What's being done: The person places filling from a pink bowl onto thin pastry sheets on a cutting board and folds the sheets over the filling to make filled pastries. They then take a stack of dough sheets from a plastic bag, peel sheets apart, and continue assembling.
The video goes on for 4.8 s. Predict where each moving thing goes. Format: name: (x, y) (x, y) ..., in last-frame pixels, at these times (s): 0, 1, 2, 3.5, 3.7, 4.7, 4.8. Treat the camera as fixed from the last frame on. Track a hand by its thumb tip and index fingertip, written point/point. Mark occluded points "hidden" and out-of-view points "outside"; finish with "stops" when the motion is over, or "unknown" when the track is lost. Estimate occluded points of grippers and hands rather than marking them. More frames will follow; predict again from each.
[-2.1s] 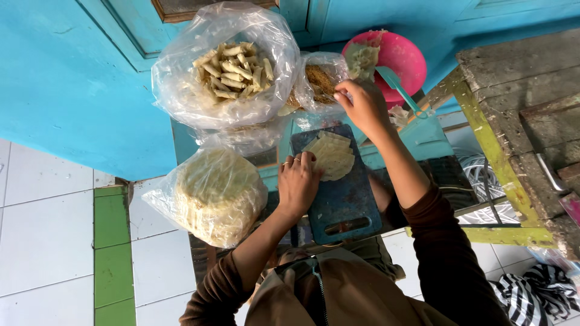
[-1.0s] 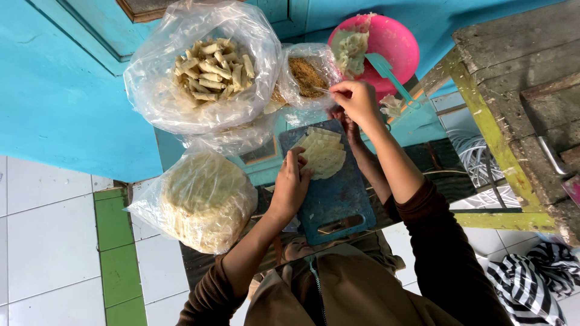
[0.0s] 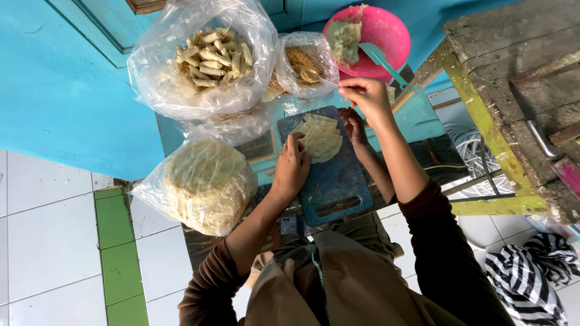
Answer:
small clear plastic spoon: (324, 81) (336, 117) (322, 82) stops
thin pale pastry sheet: (391, 93) (391, 93) (370, 106) (323, 151) (323, 148) (335, 128) (320, 144)
left hand: (309, 152)/(302, 134) (304, 156)/(298, 137) (307, 151)/(302, 135) (305, 142)/(324, 145) (319, 156)/(324, 145) (269, 144)/(274, 131) (264, 140)/(266, 129)
right hand: (333, 86)/(332, 77) (359, 126)/(356, 119) (376, 97)/(379, 94) (341, 143)/(338, 138) (336, 143)/(333, 139) (337, 128)/(338, 116) (329, 140)/(327, 127)

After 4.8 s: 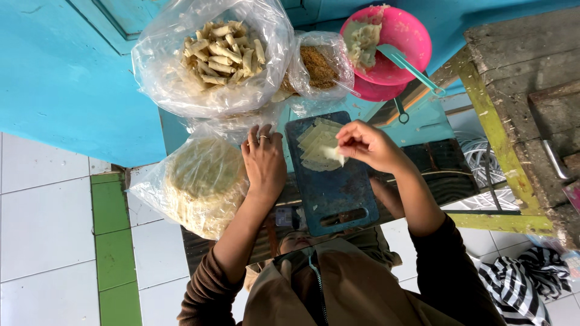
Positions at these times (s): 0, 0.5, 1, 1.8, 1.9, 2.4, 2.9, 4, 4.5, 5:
small clear plastic spoon: (343, 86) (343, 86) (343, 86) (343, 86) (343, 86) (343, 86) (336, 89) (346, 152) (347, 160) (347, 161)
left hand: (274, 147)/(277, 136) (319, 161)/(309, 153) (339, 176)/(319, 153) (315, 167)/(312, 157) (316, 168)/(313, 158) (307, 163)/(298, 159) (309, 164)/(301, 161) (308, 163)/(304, 153) (317, 169)/(317, 164) (316, 172)/(320, 167)
right hand: (343, 151)/(341, 137) (334, 155)/(333, 140) (333, 150)/(334, 139) (330, 156)/(332, 145) (331, 158)/(333, 145) (355, 110)/(366, 100) (343, 92)/(344, 86) (371, 160)/(366, 154) (370, 166)/(366, 161) (372, 168)/(368, 163)

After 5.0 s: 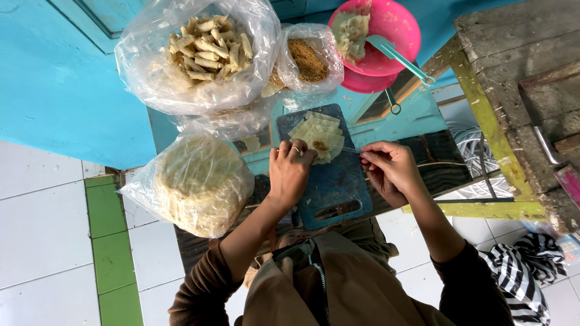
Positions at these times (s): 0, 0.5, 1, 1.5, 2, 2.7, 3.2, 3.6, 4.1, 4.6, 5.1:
small clear plastic spoon: (342, 149) (343, 149) (342, 150) (341, 148) (329, 70) (319, 72) stops
left hand: (310, 160)/(314, 155) (305, 156)/(293, 152) (307, 155)/(298, 153) (304, 156)/(297, 146) (302, 156)/(299, 144) (305, 164)/(307, 150) (308, 159)/(311, 156) (308, 149)/(307, 147) (309, 154)/(310, 150) stops
right hand: (366, 154)/(362, 149) (371, 151)/(367, 148) (368, 152)/(365, 147) (368, 149)/(365, 145) (350, 75)/(348, 69) (333, 146)/(342, 140) (327, 151)/(328, 139) (322, 165)/(322, 146) (324, 159)/(325, 140) (320, 150)/(319, 133) (323, 148)/(315, 130)

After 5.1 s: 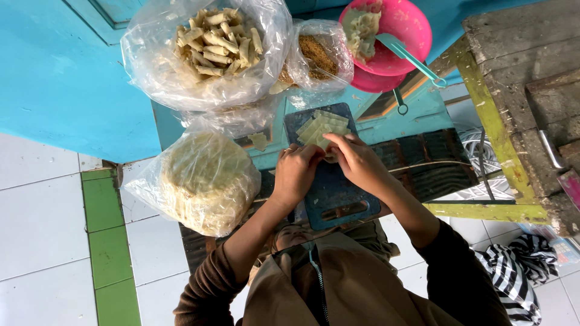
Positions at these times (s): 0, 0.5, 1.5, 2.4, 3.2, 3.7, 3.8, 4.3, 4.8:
thin pale pastry sheet: (327, 150) (322, 143) (325, 143) (324, 138) (317, 131) (321, 104) (297, 64) hidden hidden
left hand: (319, 157)/(319, 155) (322, 153)/(315, 142) (321, 148)/(313, 147) (319, 142)/(318, 136) (315, 147)/(301, 135) (311, 145)/(305, 141) (311, 146)/(307, 141) (312, 143)/(307, 132) (314, 144)/(308, 132)
right hand: (332, 153)/(326, 135) (329, 151)/(325, 131) (327, 144)/(334, 137) (335, 139)/(333, 132) (337, 133)/(323, 122) (329, 97)/(323, 94) (315, 64)/(308, 55) (329, 80)/(332, 70) (334, 60)/(335, 55)

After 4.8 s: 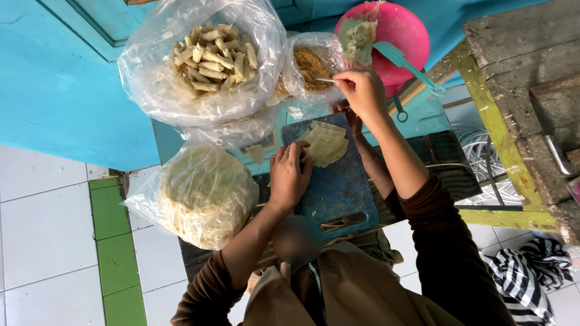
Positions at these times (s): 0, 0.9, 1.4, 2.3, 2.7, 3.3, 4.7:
small clear plastic spoon: (324, 80) (350, 125) (347, 150) (349, 146) (349, 146) (348, 147) (332, 88)
left hand: (313, 158)/(306, 147) (314, 161)/(305, 146) (329, 170)/(308, 144) (328, 157)/(307, 142) (320, 157)/(306, 140) (308, 152)/(303, 140) (320, 171)/(317, 156)
right hand: (331, 75)/(331, 70) (372, 132)/(368, 126) (366, 154)/(364, 148) (372, 151)/(369, 145) (371, 150)/(368, 144) (369, 152)/(366, 144) (341, 152)/(350, 137)

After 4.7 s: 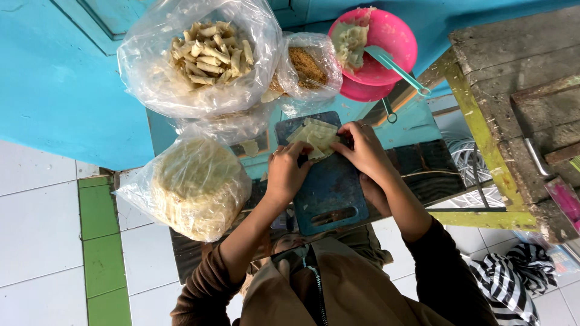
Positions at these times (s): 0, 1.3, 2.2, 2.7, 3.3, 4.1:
thin pale pastry sheet: (319, 145) (314, 144) (314, 145) (316, 145) (317, 140) (310, 131)
left hand: (311, 163)/(308, 148) (309, 148)/(306, 147) (311, 148)/(307, 147) (312, 143)/(307, 144) (315, 137)/(307, 135) (301, 139)/(291, 133)
right hand: (332, 145)/(340, 131) (322, 158)/(321, 148) (320, 145)/(321, 139) (318, 143)/(318, 137) (312, 140)/(313, 134) (324, 133)/(316, 125)

